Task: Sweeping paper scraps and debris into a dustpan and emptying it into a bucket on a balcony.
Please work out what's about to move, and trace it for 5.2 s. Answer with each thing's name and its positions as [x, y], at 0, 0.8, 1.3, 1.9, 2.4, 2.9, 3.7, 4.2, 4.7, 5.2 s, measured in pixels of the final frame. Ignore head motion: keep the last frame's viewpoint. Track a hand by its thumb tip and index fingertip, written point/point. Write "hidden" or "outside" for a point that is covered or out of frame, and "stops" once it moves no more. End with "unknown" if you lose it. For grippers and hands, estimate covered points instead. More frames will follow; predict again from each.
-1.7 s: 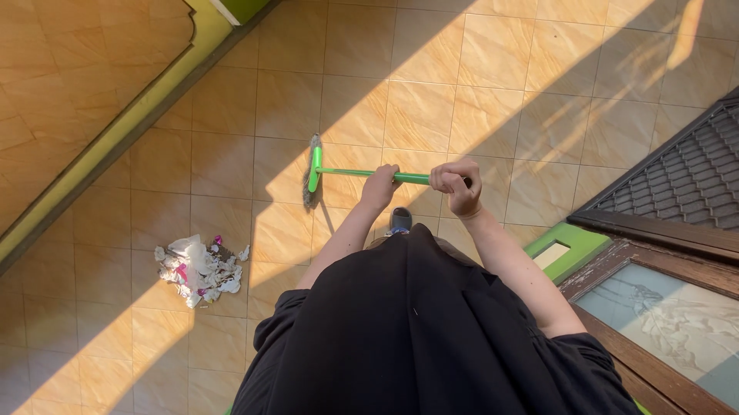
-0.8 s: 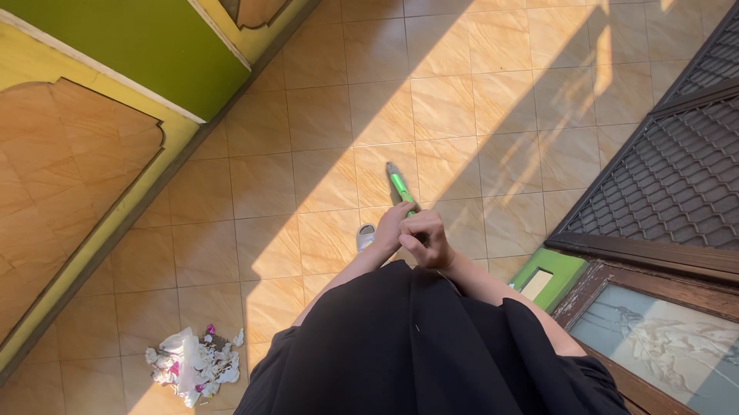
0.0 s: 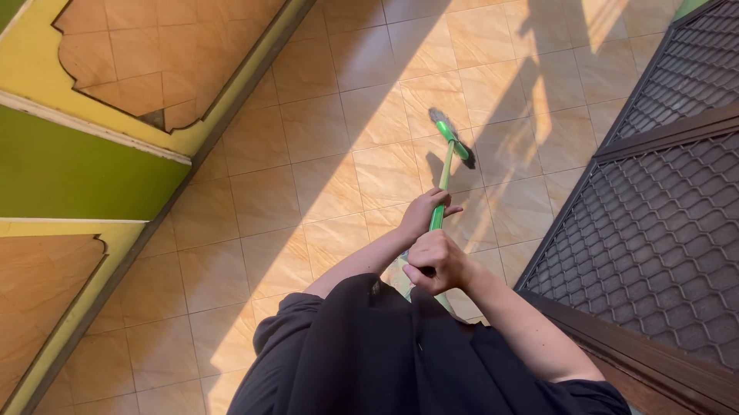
green broom: [446, 175] [385, 165] [442, 163] [547, 2] outside [533, 10] [446, 71] [444, 94] [405, 145] [382, 148]
left hand: [458, 211]/[444, 206] [410, 191]/[408, 183] [468, 191]/[454, 196] [536, 57]/[535, 53] [555, 42]/[549, 44] [550, 45]/[540, 51] [464, 102]/[463, 94] [491, 86]/[478, 100] [437, 135]/[434, 138] [430, 113]/[429, 127]
right hand: [409, 267]/[427, 269] [422, 169]/[435, 181] [474, 230]/[499, 230] [536, 57]/[546, 60] [558, 33]/[573, 37] [627, 5]/[633, 9] [486, 85]/[494, 84] [544, 83]/[549, 84] [439, 131]/[444, 133] [491, 54]/[506, 62]

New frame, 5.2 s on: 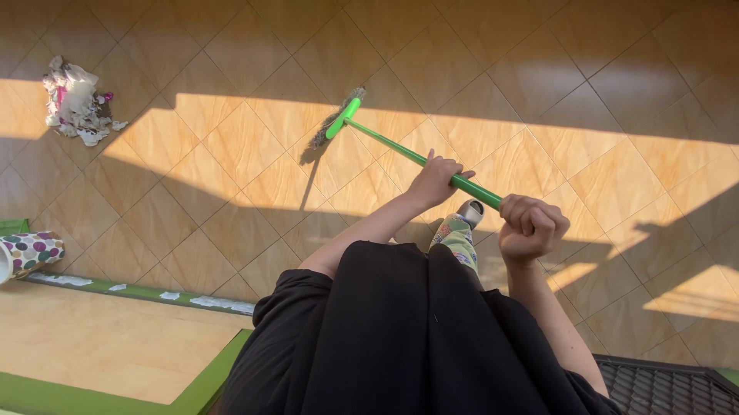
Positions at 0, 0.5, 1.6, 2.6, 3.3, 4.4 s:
green broom: [398, 148] [512, 165] [676, 136] outside outside outside
left hand: [470, 176]/[455, 182] [563, 174]/[537, 191] [642, 151]/[637, 149] outside outside outside
right hand: [534, 211]/[535, 231] [614, 182]/[609, 205] [610, 128]/[616, 136] outside outside outside

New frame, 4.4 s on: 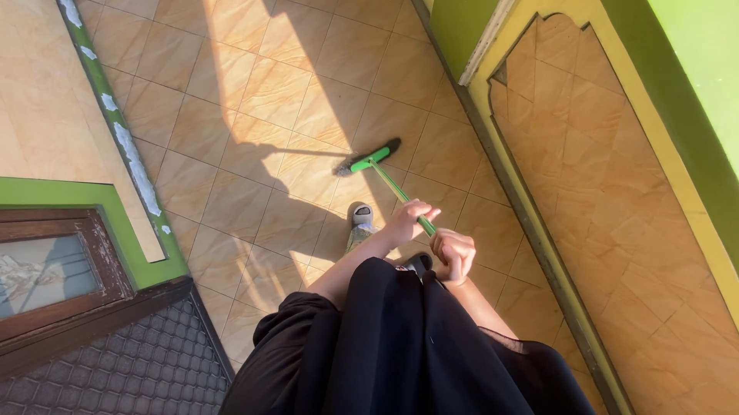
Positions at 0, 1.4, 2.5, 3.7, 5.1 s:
green broom: [393, 186] [312, 78] [324, 85] [470, 32] outside
left hand: [438, 212]/[422, 219] [383, 119]/[360, 126] [400, 137]/[380, 139] [500, 67]/[502, 50] [433, 21]/[440, 12]
right hand: [445, 247]/[447, 260] [377, 116]/[381, 142] [384, 91]/[388, 132] outside/[528, 24] outside

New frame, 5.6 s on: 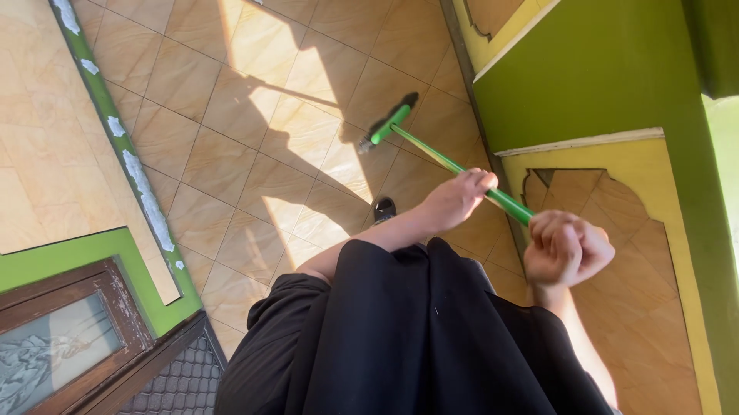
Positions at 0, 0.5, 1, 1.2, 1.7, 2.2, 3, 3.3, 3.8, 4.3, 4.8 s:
green broom: [436, 157] [407, 171] [343, 103] [353, 133] [355, 112] [357, 32] outside outside outside outside outside
left hand: [483, 195]/[489, 186] [450, 185]/[447, 180] [399, 131]/[401, 125] [414, 159]/[414, 152] [406, 133]/[403, 129] [419, 75]/[418, 61] [394, 45]/[398, 29] [433, 9]/outside outside outside outside
right hand: [568, 228]/[561, 255] [458, 169]/[465, 192] [434, 148]/[439, 168] [440, 156]/[448, 185] [425, 113]/[429, 140] [450, 26]/[459, 63] [427, 5]/[435, 29] outside outside outside outside

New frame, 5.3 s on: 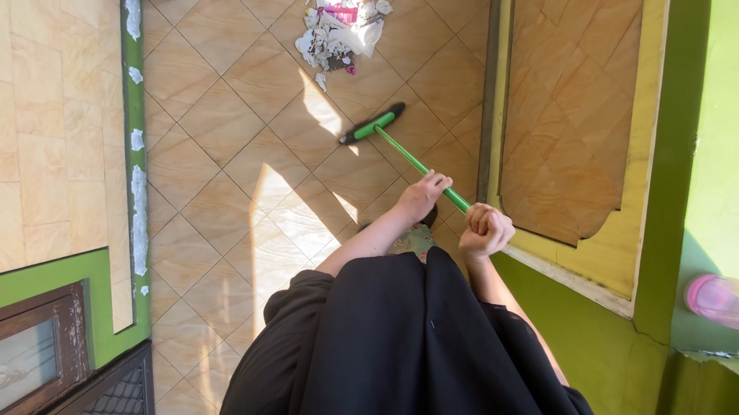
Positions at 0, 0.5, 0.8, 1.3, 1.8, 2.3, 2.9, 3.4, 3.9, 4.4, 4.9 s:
green broom: [406, 156] [501, 170] [503, 146] [492, 96] [520, 115] [438, 18] [452, 24] outside outside outside outside
pile of paper scraps and debris: [341, 33] [341, 33] [341, 33] [341, 33] [341, 33] [341, 33] [341, 33] outside outside outside outside
left hand: [437, 192]/[448, 182] [539, 199]/[548, 184] [538, 170]/[540, 163] [524, 138]/[531, 127] [553, 134]/[552, 127] [474, 60]/[486, 43] [495, 45]/[491, 35] [469, 3]/outside outside outside outside
right hand: [498, 216]/[487, 237] [664, 198]/[642, 227] [641, 144]/[622, 173] [667, 133]/[651, 162] [623, 78]/[616, 110] [562, 16]/[557, 48] outside outside outside outside outside

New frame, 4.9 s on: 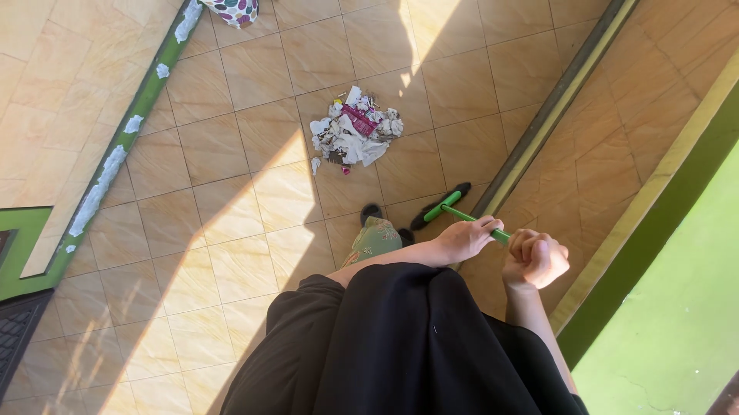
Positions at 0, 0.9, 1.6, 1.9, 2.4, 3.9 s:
green broom: [461, 216] [435, 100] [379, 45] [411, 31] [411, 5] [334, 220]
pile of paper scraps and debris: [354, 130] [354, 130] [278, 33] [293, 27] [337, 13] [326, 136]
left hand: [498, 240]/[497, 228] [487, 125]/[485, 112] [446, 61]/[443, 47] [465, 35]/[459, 23] [451, 10]/[445, 0] [397, 176]/[384, 166]
right hand: [545, 243]/[536, 266] [521, 69]/[513, 93] outside/[514, 3] outside outside [436, 126]/[461, 137]

